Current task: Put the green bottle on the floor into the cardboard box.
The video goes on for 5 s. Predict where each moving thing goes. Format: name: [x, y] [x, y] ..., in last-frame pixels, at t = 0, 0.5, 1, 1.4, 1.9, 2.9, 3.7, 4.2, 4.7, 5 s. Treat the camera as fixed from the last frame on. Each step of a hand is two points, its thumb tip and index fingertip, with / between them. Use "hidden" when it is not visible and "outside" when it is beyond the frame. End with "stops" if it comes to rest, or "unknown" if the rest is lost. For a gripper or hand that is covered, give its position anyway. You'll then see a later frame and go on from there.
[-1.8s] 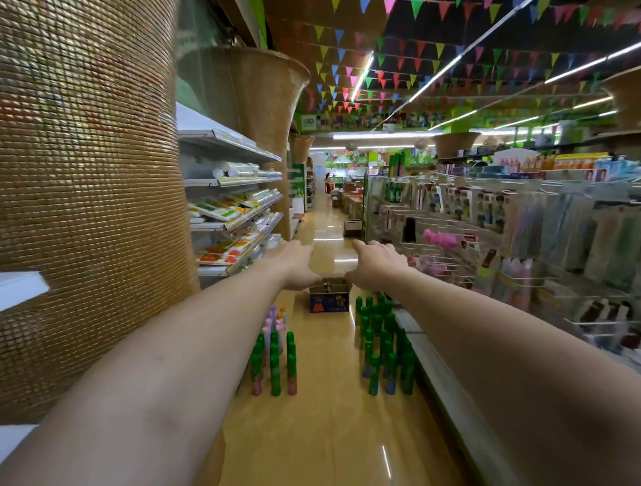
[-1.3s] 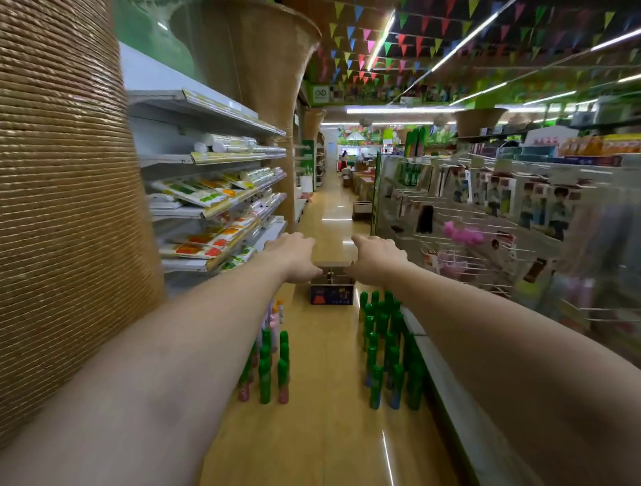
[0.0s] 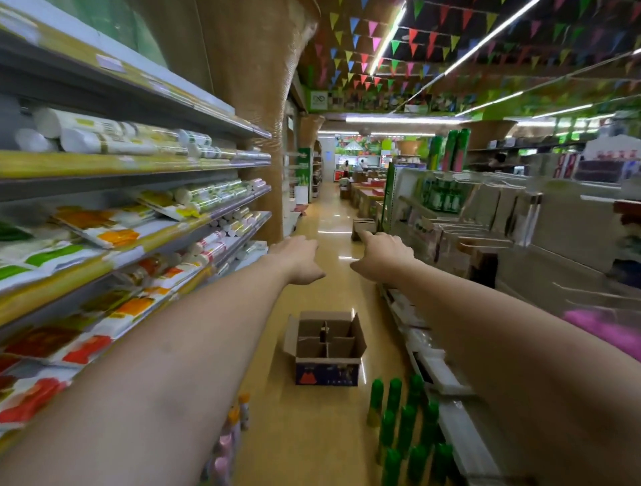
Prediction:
left hand: [327, 273]/[315, 247] [338, 240]/[332, 223] [332, 214]/[329, 204] [330, 211]/[328, 203] [345, 202]/[342, 194] [418, 212]/[424, 209] [454, 243]/[469, 238] [446, 298]/[459, 298] [409, 357]/[416, 360] [388, 394]/[396, 397]
right hand: [352, 263]/[360, 238] [354, 238]/[360, 222] [342, 213]/[348, 203] [340, 209]/[344, 200] [352, 200]/[357, 192] [416, 210]/[432, 207] [459, 246]/[474, 245] [453, 306]/[470, 313] [411, 374]/[421, 387] [397, 413]/[406, 429]

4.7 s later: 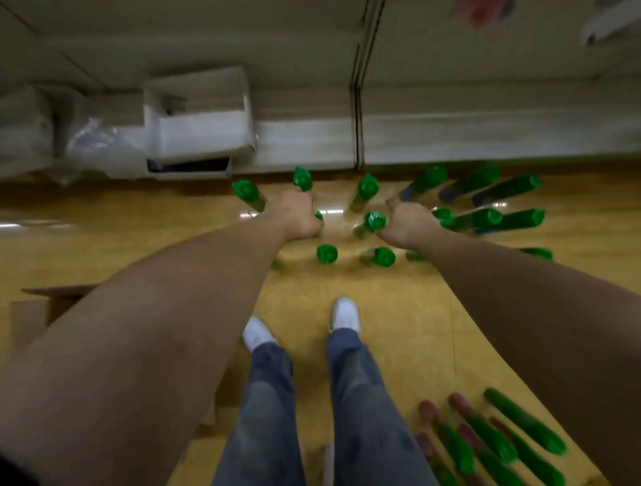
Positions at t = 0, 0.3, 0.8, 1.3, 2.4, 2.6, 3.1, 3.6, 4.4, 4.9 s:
green spray bottle: [327, 255] [327, 255] [327, 255] [330, 258] [104, 190] outside hidden hidden outside [51, 379]
green spray bottle: [380, 258] [380, 258] [380, 258] [373, 258] [260, 164] [45, 70] hidden hidden outside [66, 345]
left hand: [321, 219]/[310, 202] [337, 264]/[328, 247] [338, 273]/[332, 242] [328, 270]/[331, 246] [71, 173]/[83, 89] outside unknown
right hand: [376, 230]/[386, 212] [376, 256]/[387, 244] [374, 268]/[379, 249] [377, 269]/[377, 251] [238, 163]/[223, 103] outside unknown

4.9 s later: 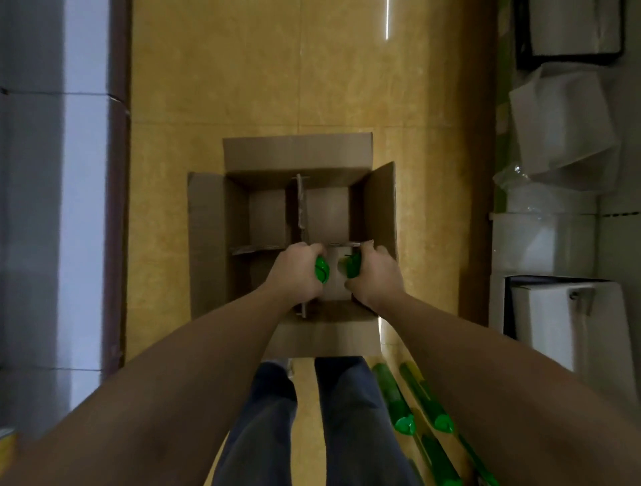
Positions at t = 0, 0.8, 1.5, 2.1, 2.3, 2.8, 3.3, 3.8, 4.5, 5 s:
green spray bottle: [351, 265] [337, 259] [338, 264] [338, 264] [338, 264] hidden hidden hidden hidden hidden
left hand: [322, 290]/[326, 255] [316, 274]/[326, 250] [312, 260]/[309, 219] outside unknown
right hand: [347, 284]/[358, 255] [330, 268]/[340, 247] [336, 263]/[348, 223] [322, 38]/outside unknown

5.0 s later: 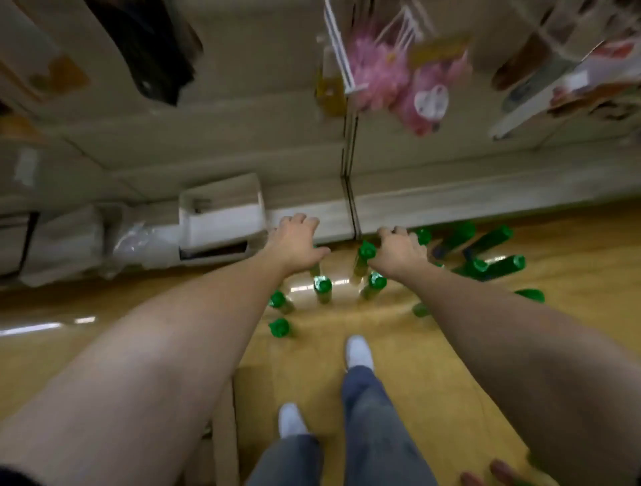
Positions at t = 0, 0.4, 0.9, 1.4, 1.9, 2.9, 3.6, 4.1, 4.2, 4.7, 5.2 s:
green spray bottle: [322, 289] [322, 289] [322, 289] [322, 289] [327, 297] [273, 246] outside hidden hidden outside outside
green spray bottle: [374, 286] [374, 286] [374, 286] [374, 286] [365, 297] [349, 236] outside outside outside outside outside
left hand: [329, 247]/[314, 220] [336, 281]/[322, 264] [333, 298]/[322, 277] [331, 299]/[320, 278] [330, 304]/[324, 283] [273, 239]/[271, 200] unknown
right hand: [373, 258]/[380, 236] [372, 287]/[378, 266] [367, 294]/[370, 277] [372, 295]/[368, 280] [374, 300]/[368, 286] [343, 229]/[343, 196] unknown

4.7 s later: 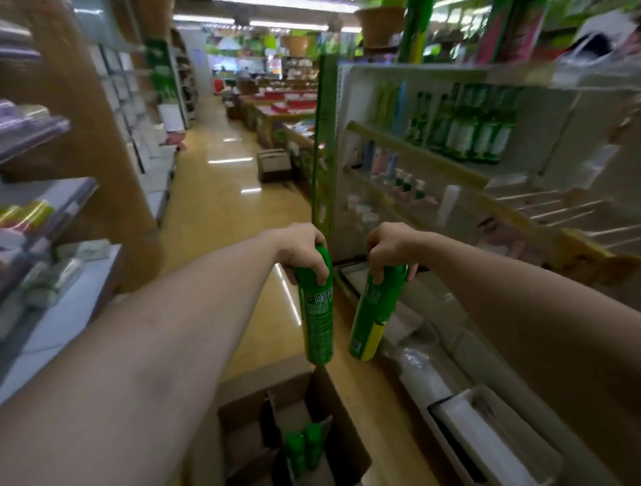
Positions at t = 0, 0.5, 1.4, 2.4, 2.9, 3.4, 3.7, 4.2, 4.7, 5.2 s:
green spray bottle: [317, 307] [278, 377] [305, 452] [304, 473] stops
green spray bottle: [377, 309] [324, 375] [327, 420] [321, 437] [327, 437] stops
left hand: [324, 282]/[322, 260] [281, 365]/[280, 344] [308, 457]/[300, 436] [305, 477]/[298, 455] [305, 436]/[294, 430] [289, 366]/[276, 352] [286, 310]/[271, 289] [336, 233]/[322, 199] [425, 218]/[411, 182] [511, 248]/[509, 208]
right hand: [378, 281]/[375, 266] [325, 365]/[319, 348] [333, 423]/[328, 412] [328, 447]/[316, 418] [325, 428]/[318, 397] [305, 375]/[302, 345] [298, 325]/[299, 292] [340, 256]/[347, 208] [431, 241]/[448, 190] [509, 274]/[557, 227]

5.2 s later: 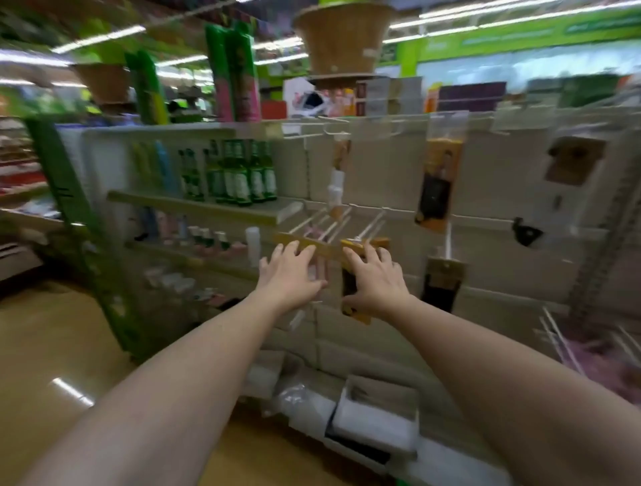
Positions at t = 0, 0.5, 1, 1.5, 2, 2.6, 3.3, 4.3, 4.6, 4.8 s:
green spray bottle: outside outside outside outside outside outside outside [190, 390] [138, 404] [118, 423]
green spray bottle: outside outside outside outside outside outside outside [262, 370] [207, 380] [184, 387]
left hand: [327, 276]/[310, 242] [427, 357]/[413, 314] [440, 468]/[427, 424] outside outside outside outside [205, 347]/[163, 323] [149, 358]/[106, 345] [134, 376]/[87, 376]
right hand: [335, 299]/[347, 245] [446, 387]/[464, 332] outside/[468, 436] outside/[416, 481] outside outside outside [227, 337]/[240, 317] [168, 359]/[182, 333] [155, 376]/[160, 354]

